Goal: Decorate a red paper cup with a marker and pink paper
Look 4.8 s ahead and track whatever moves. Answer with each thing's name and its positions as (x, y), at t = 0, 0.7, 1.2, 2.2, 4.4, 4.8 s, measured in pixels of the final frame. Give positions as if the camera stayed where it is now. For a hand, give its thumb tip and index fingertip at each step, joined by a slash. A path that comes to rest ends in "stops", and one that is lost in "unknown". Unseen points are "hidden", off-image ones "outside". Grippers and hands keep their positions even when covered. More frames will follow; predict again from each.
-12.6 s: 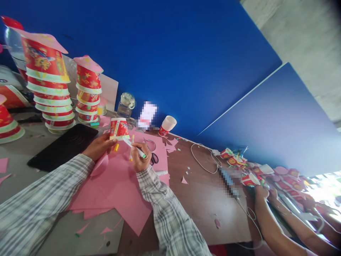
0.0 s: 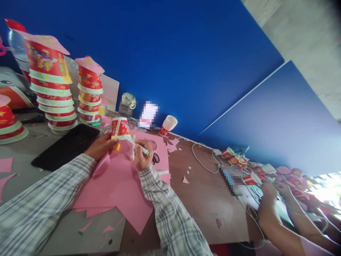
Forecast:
red paper cup with tassels: (120, 128) (120, 127) (124, 129) (133, 133) (127, 133) (123, 130)
white marker with green label: (142, 148) (140, 140) (142, 141) (142, 141) (150, 139) (142, 146)
right hand: (138, 144)/(135, 143) (134, 146)/(139, 136) (136, 146)/(141, 136) (138, 143)/(142, 135) (141, 141)/(149, 134) (137, 144)/(135, 139)

